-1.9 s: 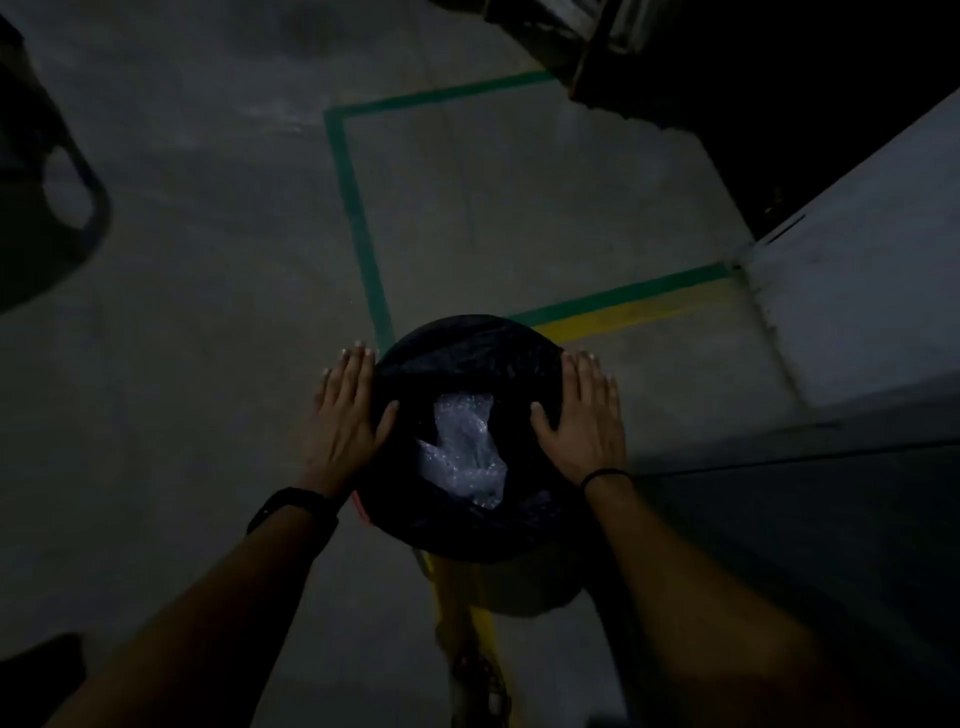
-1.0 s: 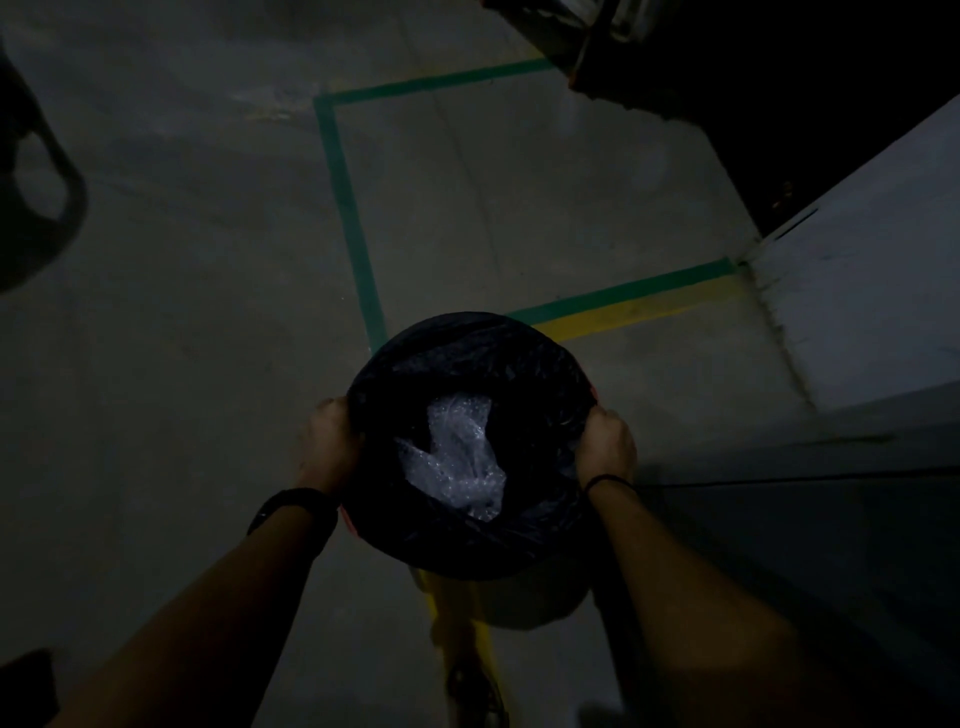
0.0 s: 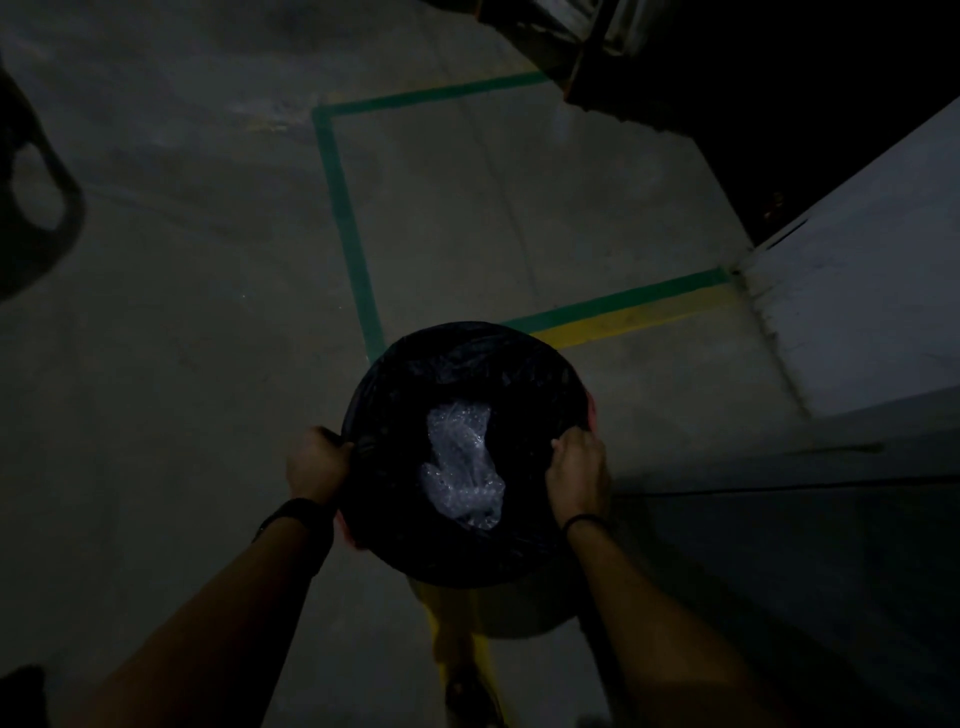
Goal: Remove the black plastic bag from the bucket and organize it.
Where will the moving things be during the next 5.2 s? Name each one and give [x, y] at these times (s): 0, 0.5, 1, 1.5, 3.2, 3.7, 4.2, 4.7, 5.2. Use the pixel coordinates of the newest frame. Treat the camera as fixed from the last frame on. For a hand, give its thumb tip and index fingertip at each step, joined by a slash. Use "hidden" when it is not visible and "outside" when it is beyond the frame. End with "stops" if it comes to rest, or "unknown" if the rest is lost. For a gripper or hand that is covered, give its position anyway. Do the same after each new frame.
filled black trash bag: [468, 453] [456, 456] [464, 456] [451, 472] [450, 509] [450, 501] [450, 485] [446, 466] [450, 472]
left hand: [350, 449]/[339, 460] [342, 441]/[337, 453] [418, 452]/[412, 456] [403, 472]/[381, 453] unknown
right hand: [562, 448]/[562, 459] [531, 411]/[544, 413] [530, 367]/[535, 366] [543, 456]/[531, 460] [558, 536]/[569, 531] [619, 498]/[627, 502] [660, 439]/[650, 426] [644, 406]/[627, 415] [642, 417]/[650, 436]

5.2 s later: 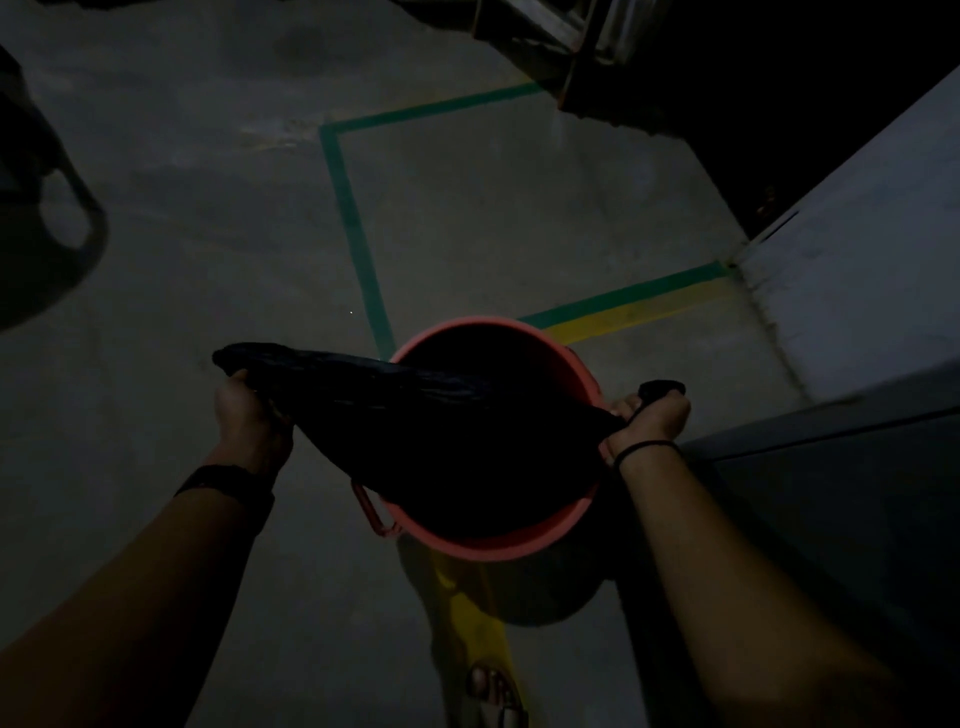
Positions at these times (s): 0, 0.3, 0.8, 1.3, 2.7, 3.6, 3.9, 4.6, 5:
filled black trash bag: [465, 447] [463, 450] [474, 448] [469, 459] [485, 453] [480, 458] [483, 459] [477, 442] [477, 442]
left hand: [258, 373]/[282, 354] [231, 384]/[261, 371] [393, 375]/[434, 404] [424, 410]/[425, 427] [468, 369]/[491, 383] [463, 402]/[475, 395] [480, 391]/[488, 406] [397, 428]/[394, 423] [401, 414]/[395, 417]
right hand: [642, 393]/[651, 410] [640, 399]/[652, 412] [585, 342]/[560, 348] [458, 453]/[453, 437] [479, 381]/[465, 387] [491, 414]/[482, 415] [481, 442]/[466, 429] [561, 393]/[557, 419] [536, 385]/[555, 375]

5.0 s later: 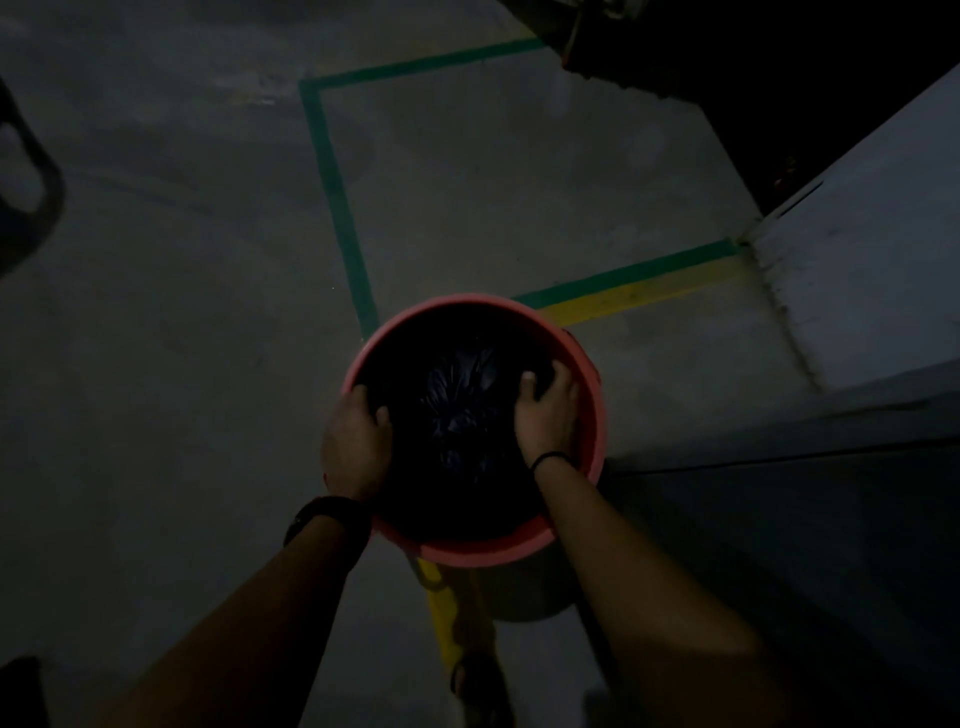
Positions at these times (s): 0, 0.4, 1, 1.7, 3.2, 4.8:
filled black trash bag: [462, 435] [455, 437] [456, 447] [454, 469] [423, 487] [440, 472]
left hand: [376, 404]/[371, 406] [372, 452]/[323, 415] [384, 462]/[325, 421] [380, 458]/[329, 413] [341, 475]/[280, 427] [330, 468]/[294, 435]
right hand: [529, 372]/[552, 362] [454, 443]/[441, 400] [454, 419]/[454, 425] [449, 441]/[455, 445] [422, 448]/[436, 452] [409, 417]/[415, 424]

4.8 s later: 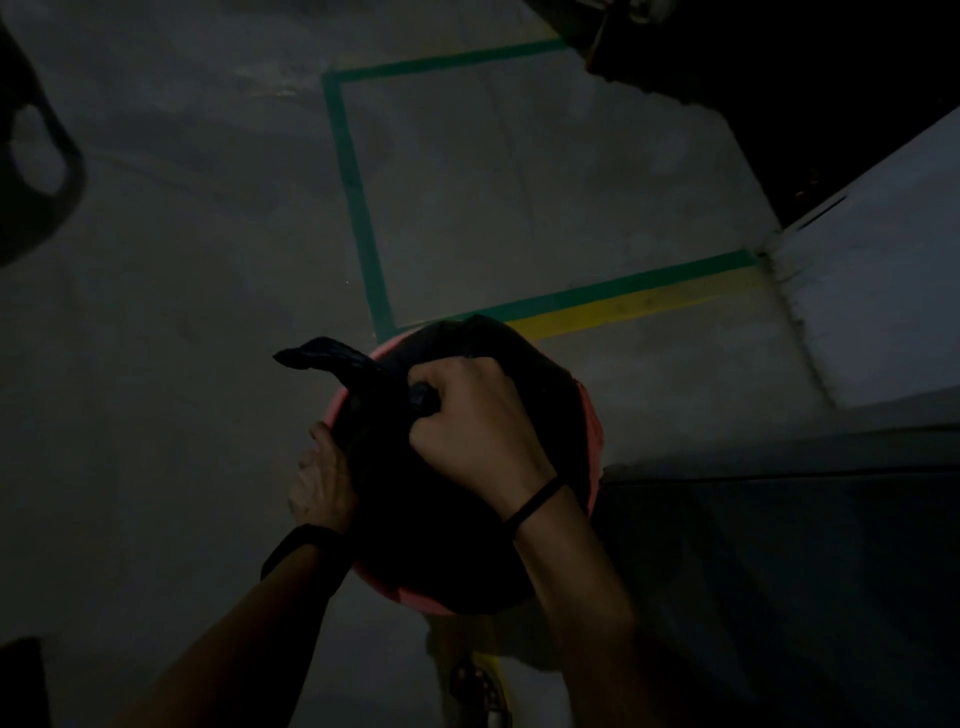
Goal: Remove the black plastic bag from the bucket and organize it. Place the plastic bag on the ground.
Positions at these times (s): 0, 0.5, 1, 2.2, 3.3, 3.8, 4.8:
filled black trash bag: [458, 473] [456, 415] [561, 174] [666, 362] hidden hidden hidden
right hand: [433, 415]/[440, 423] [476, 243]/[497, 266] [628, 1]/outside [672, 329]/[706, 298] unknown

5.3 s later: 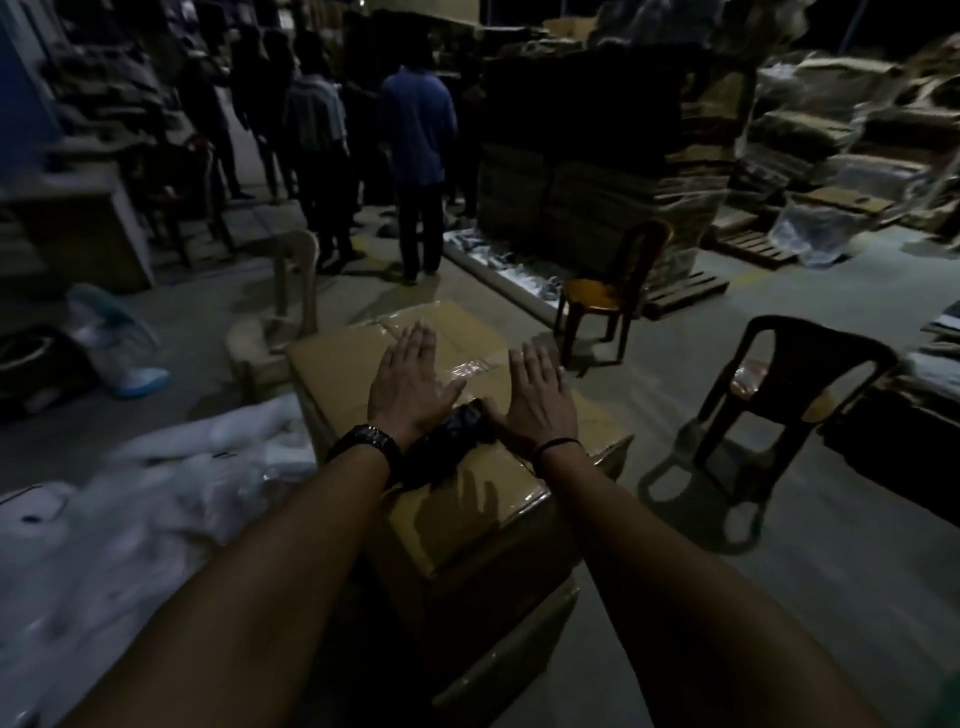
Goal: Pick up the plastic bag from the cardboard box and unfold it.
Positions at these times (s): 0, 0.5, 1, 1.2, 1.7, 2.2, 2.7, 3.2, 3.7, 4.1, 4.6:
roll of black plastic bags: [447, 441] [441, 434] [561, 388] [686, 393] outside outside outside outside outside outside outside
left hand: [464, 374]/[427, 326] [456, 421]/[440, 425] [578, 385]/[563, 389] [709, 386]/[694, 390] outside outside outside outside outside outside outside
right hand: [485, 395]/[517, 347] [438, 449]/[466, 404] [565, 381]/[603, 367] [691, 386]/[725, 380] outside outside outside outside outside outside outside

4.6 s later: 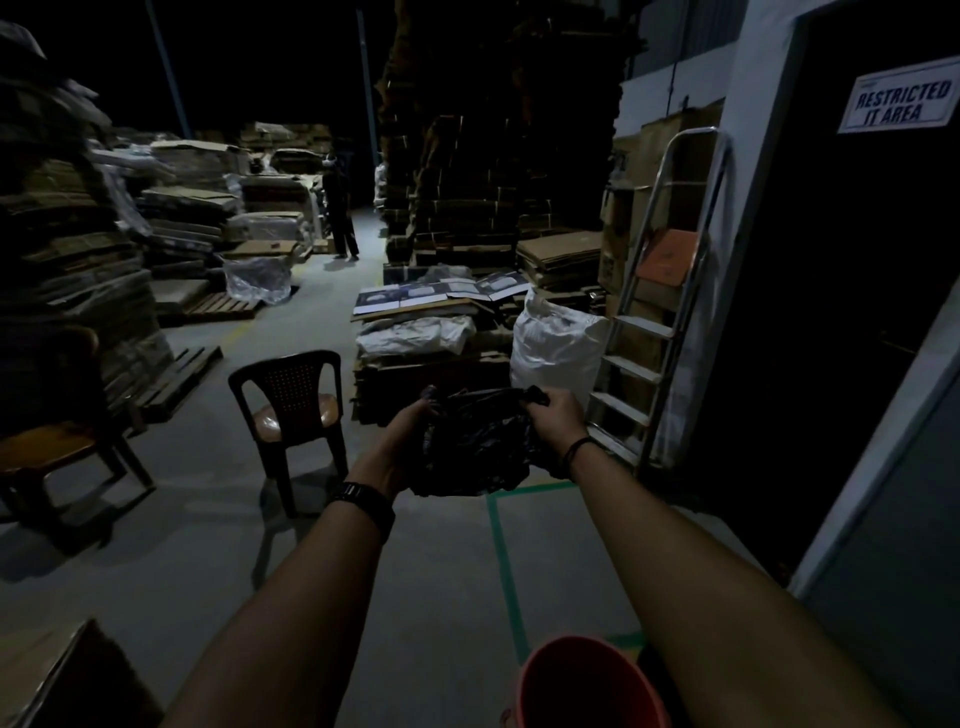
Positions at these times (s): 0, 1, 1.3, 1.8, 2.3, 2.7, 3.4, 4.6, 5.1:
roll of black plastic bags: [473, 441] [483, 432] [478, 435] [475, 442] [499, 443] [502, 444] [500, 417] [491, 410] [488, 424]
left hand: [445, 417]/[459, 410] [467, 395]/[467, 399] [456, 375]/[469, 387] [459, 382]/[457, 387] [461, 381]/[457, 383] [440, 368]/[444, 373] [436, 353]/[432, 355] [401, 356]/[403, 366] [443, 338]/[438, 347]
right hand: [518, 400]/[522, 412] [528, 398]/[555, 371] [453, 391]/[455, 413] [471, 379]/[463, 374] [472, 391]/[474, 376] [469, 378]/[467, 380] [515, 359]/[501, 358] [520, 351]/[520, 354] [464, 369]/[461, 366]

